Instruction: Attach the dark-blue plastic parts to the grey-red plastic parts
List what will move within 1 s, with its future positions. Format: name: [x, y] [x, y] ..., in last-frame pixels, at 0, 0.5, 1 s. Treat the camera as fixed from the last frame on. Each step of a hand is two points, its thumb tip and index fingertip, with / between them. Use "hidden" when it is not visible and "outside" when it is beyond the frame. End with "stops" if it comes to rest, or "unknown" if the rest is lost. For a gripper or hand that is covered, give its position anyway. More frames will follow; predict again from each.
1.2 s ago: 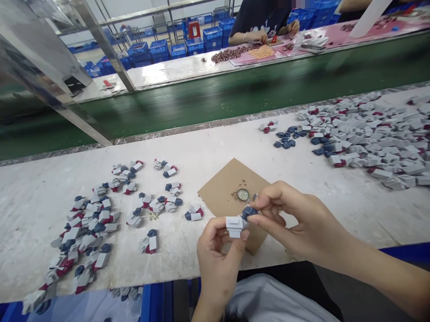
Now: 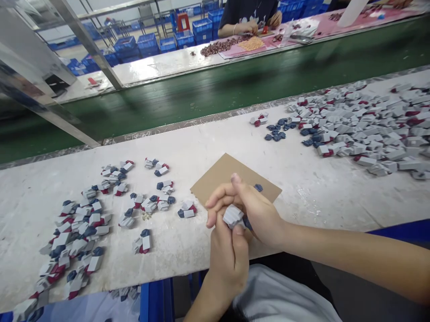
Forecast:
dark-blue plastic part: [247, 221] [259, 223] [258, 223]
left hand: [234, 222]/[233, 198] [237, 226]/[242, 210] [239, 222]/[241, 213]
right hand: [230, 170]/[208, 208] [243, 164]/[214, 205] [247, 169]/[220, 205]

